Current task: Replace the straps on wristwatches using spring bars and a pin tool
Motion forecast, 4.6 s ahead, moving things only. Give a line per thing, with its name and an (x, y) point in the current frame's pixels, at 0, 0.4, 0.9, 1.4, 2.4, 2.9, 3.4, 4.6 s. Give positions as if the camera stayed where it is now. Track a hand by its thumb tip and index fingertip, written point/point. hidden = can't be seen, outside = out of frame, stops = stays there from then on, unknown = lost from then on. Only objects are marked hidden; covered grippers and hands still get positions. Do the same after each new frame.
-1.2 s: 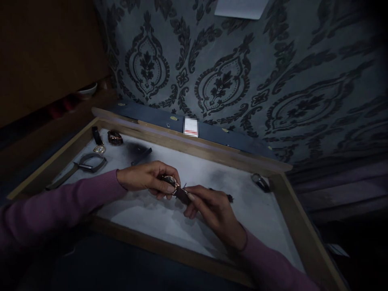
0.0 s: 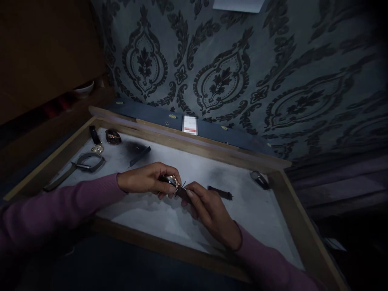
round metal watch case: (172, 181) (173, 183) (173, 182) (173, 182) (171, 188) stops
left hand: (182, 193)/(179, 192) (183, 195)/(179, 194) (185, 192)/(180, 191) (184, 191)/(179, 191) (181, 199)/(175, 198) (178, 197)/(174, 199) (180, 205)/(174, 203) (181, 201)/(171, 202)
right hand: (187, 190)/(183, 202) (187, 190)/(185, 203) (188, 188)/(187, 204) (188, 188)/(187, 203) (188, 195)/(188, 208) (183, 191)/(185, 207) (185, 198)/(186, 211) (187, 194)/(187, 208)

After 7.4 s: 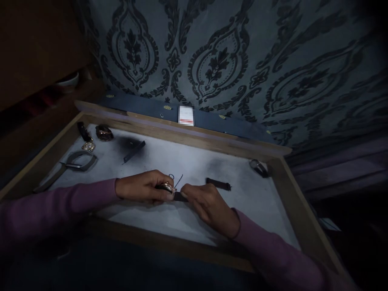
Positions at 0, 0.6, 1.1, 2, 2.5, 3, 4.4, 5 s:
left hand: (176, 200)/(167, 201) (177, 196)/(170, 199) (177, 198)/(170, 200) (179, 194)/(169, 197) (180, 195)/(170, 197) (180, 194)/(170, 196) (181, 191)/(170, 195) (179, 195)/(170, 198)

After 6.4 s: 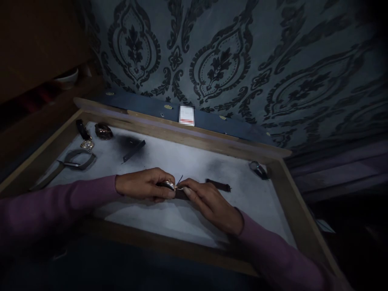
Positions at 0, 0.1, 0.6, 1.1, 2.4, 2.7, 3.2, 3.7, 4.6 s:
round metal watch case: (169, 185) (169, 185) (169, 185) (168, 184) (172, 190) (176, 194) (171, 185) (173, 183) (174, 181)
brown leather strap with tan lining: (182, 195) (181, 194) (181, 194) (182, 192) (185, 199) (187, 199) (184, 193) (186, 191) (188, 189)
left hand: (178, 197)/(167, 198) (178, 196)/(167, 198) (179, 196)/(168, 198) (178, 194)/(168, 196) (180, 200)/(170, 201) (181, 200)/(173, 200) (180, 194)/(169, 198) (182, 191)/(173, 196) (178, 181)/(172, 190)
right hand: (183, 190)/(177, 196) (183, 189)/(179, 200) (182, 187)/(182, 201) (183, 188)/(186, 203) (184, 192)/(191, 209) (186, 191)/(191, 209) (188, 189)/(184, 200) (186, 185)/(191, 200) (188, 177)/(190, 194)

